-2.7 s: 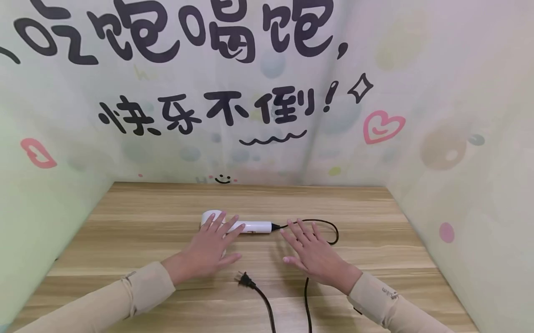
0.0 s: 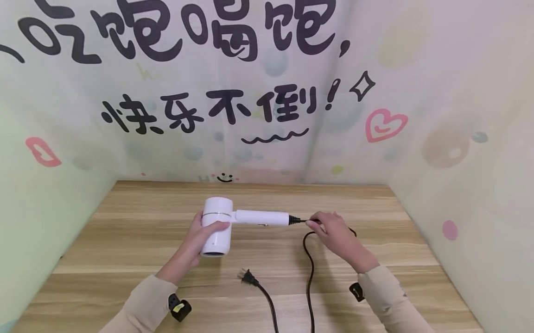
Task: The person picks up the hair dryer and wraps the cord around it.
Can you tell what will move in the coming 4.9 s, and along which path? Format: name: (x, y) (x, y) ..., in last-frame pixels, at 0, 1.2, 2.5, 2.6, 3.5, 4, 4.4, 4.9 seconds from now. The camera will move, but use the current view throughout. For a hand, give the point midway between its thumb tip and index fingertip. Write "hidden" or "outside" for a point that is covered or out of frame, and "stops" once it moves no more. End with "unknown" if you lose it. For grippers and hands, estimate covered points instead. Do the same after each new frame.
white hair dryer with black cord: (234, 217) (247, 225) (254, 223) (255, 223) (256, 222) (261, 232) stops
left hand: (219, 216) (232, 221) (241, 217) (242, 217) (242, 221) (249, 223) stops
right hand: (306, 224) (305, 221) (261, 235) (260, 234) (256, 241) (255, 239) (253, 247) (254, 249)

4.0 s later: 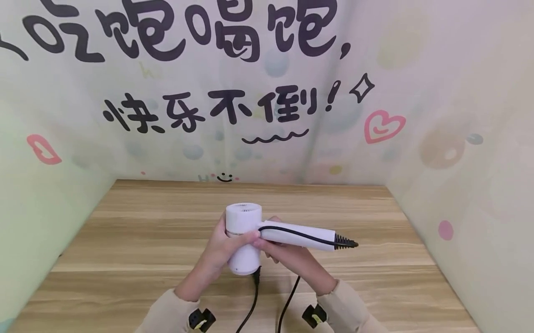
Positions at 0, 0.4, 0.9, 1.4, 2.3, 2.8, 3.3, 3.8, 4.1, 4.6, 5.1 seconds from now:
white hair dryer with black cord: (262, 230) (261, 232) (260, 233) (259, 237) (264, 247) (264, 248) (261, 240) (258, 229) (255, 223) (257, 227) (260, 234)
left hand: (250, 221) (250, 220) (248, 218) (247, 221) (257, 225) (256, 224) (253, 221) (244, 211) (240, 206) (243, 212) (246, 218)

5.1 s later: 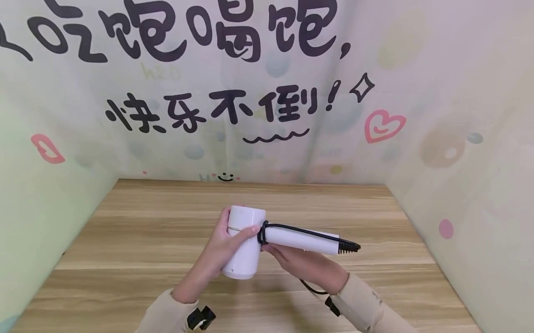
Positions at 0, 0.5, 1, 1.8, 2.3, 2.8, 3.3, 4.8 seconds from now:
white hair dryer with black cord: (264, 233) (265, 234) (264, 236) (267, 249) (268, 250) (260, 237) (260, 229) (262, 245)
left hand: (249, 217) (253, 220) (252, 222) (257, 233) (257, 232) (249, 222) (246, 216) (250, 226)
right hand: (258, 239) (264, 236) (273, 234) (285, 237) (283, 238) (288, 247) (268, 254) unknown

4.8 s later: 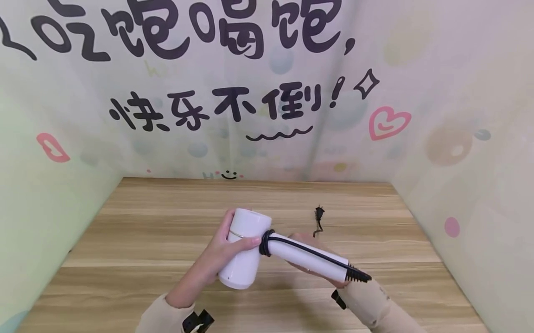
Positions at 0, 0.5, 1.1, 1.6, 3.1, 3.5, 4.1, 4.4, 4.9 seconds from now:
white hair dryer with black cord: (266, 243) (266, 253) (268, 249) (263, 235) (267, 235) (268, 243) (271, 258) (270, 257) (265, 236)
left hand: (254, 225) (256, 233) (257, 229) (249, 219) (249, 218) (254, 223) (262, 234) (261, 231) (251, 218)

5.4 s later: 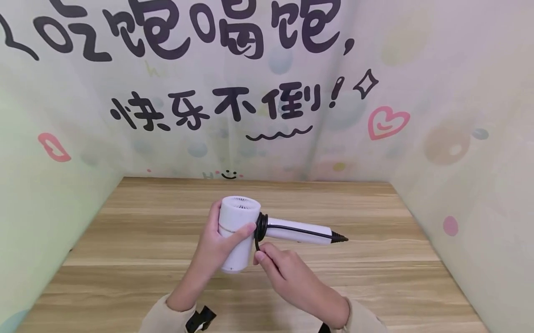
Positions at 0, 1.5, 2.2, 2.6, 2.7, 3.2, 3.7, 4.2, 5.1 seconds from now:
white hair dryer with black cord: (261, 228) (259, 243) (273, 272) (271, 260) (270, 253) (265, 239) (262, 241) (261, 242) (269, 255)
left hand: (243, 212) (245, 224) (263, 244) (261, 236) (257, 231) (249, 222) (243, 222) (237, 219) (257, 242)
right hand: (256, 259) (273, 246) (286, 249) (285, 250) (283, 250) (276, 242) (273, 237) (270, 241) (269, 234)

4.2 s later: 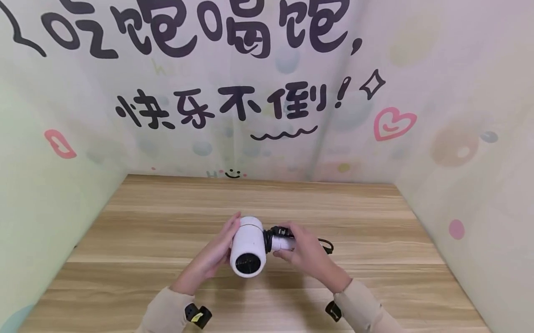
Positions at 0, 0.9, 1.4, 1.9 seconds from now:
white hair dryer with black cord: (265, 242) (273, 256) (269, 243) hidden
left hand: (241, 218) (261, 242) (259, 228) unknown
right hand: (275, 241) (273, 234) (272, 230) unknown

